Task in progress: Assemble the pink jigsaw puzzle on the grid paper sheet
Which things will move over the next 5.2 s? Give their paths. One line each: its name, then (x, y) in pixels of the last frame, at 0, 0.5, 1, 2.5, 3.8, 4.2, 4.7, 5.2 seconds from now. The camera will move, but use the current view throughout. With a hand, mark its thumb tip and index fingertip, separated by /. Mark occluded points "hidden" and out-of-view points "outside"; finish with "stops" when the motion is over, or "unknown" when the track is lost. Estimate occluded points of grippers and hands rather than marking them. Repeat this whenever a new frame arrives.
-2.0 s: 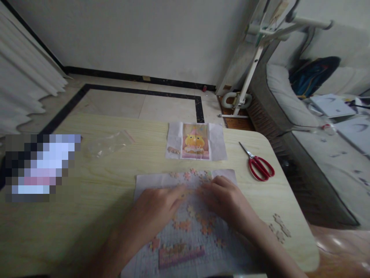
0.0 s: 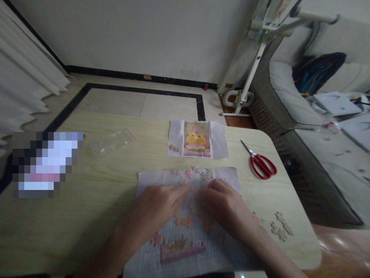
left hand: (181, 196)/(190, 187) (181, 197)/(191, 185) (184, 197)/(191, 188) (184, 193)/(191, 188) (186, 206)/(190, 208) (186, 208)/(190, 208) (188, 205)/(191, 208) unknown
right hand: (205, 197)/(208, 208) (207, 198)/(209, 208) (212, 198)/(213, 200) (209, 190)/(201, 190) (210, 190)/(203, 192) (210, 193)/(207, 199) (209, 194)/(207, 202) (207, 194)/(206, 202)

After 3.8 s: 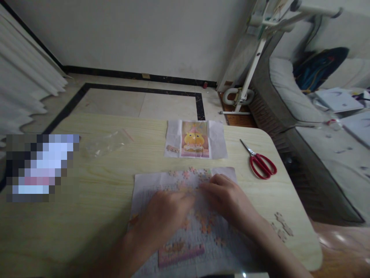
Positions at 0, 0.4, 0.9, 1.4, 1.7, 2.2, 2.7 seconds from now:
right hand: (209, 191)/(201, 194) (208, 195)/(205, 201) (207, 196)/(205, 203) (205, 195)/(204, 203) (205, 195)/(202, 201) (202, 195)/(201, 203) (202, 199)/(202, 207)

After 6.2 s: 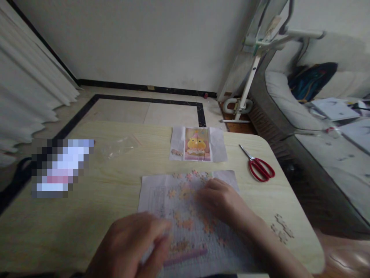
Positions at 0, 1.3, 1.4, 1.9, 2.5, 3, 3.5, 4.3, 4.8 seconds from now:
left hand: (162, 233)/(166, 225) (168, 199)/(171, 196) (168, 201)/(172, 195) (168, 200)/(172, 194) (166, 198)/(162, 202) (167, 200)/(170, 199) (172, 201)/(177, 195) (169, 201)/(174, 198) (182, 200)/(190, 191)
right hand: (203, 196)/(205, 205) (203, 195)/(206, 205) (202, 195)/(206, 205) (202, 196)/(206, 205) (203, 196)/(206, 205) (203, 196)/(207, 205) (203, 196)/(205, 204) (212, 190)/(204, 188) (204, 196)/(207, 205)

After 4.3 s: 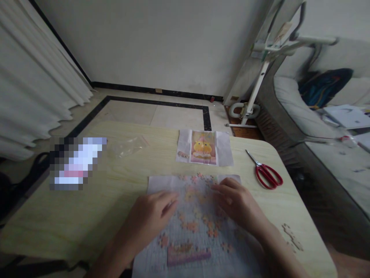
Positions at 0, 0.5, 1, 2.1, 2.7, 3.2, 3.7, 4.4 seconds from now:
left hand: (174, 202)/(179, 199) (187, 202)/(195, 193) (189, 200)/(195, 194) unknown
right hand: (217, 194)/(209, 192) (209, 200)/(212, 209) (208, 199)/(211, 208) (208, 205)/(210, 213) (210, 200)/(203, 203) (215, 195)/(209, 196) (216, 195)/(210, 196) (210, 200)/(206, 198)

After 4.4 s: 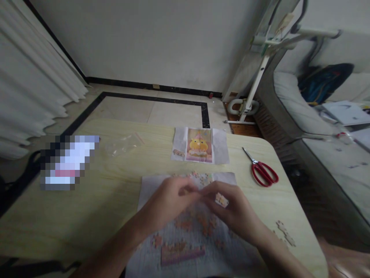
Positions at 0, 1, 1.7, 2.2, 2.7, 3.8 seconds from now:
left hand: (200, 194)/(202, 196) (190, 205)/(193, 211) (189, 206)/(192, 212) (191, 206)/(195, 209) (190, 207)/(192, 212) (191, 206)/(196, 207)
right hand: (203, 199)/(199, 198) (208, 189)/(204, 194) (207, 191)/(204, 197) (204, 189)/(205, 194) (207, 193)/(209, 203) (202, 191)/(205, 187)

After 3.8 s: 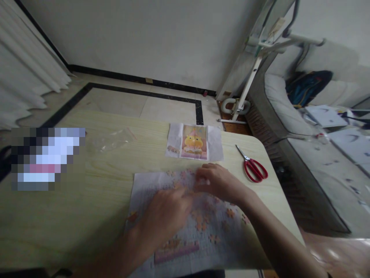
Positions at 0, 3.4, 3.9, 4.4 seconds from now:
small yellow-pink jigsaw piece: (190, 190) (173, 209) stops
right hand: (197, 187)/(199, 184) (190, 220)/(187, 220) (188, 210)/(188, 215) (194, 209)/(191, 214)

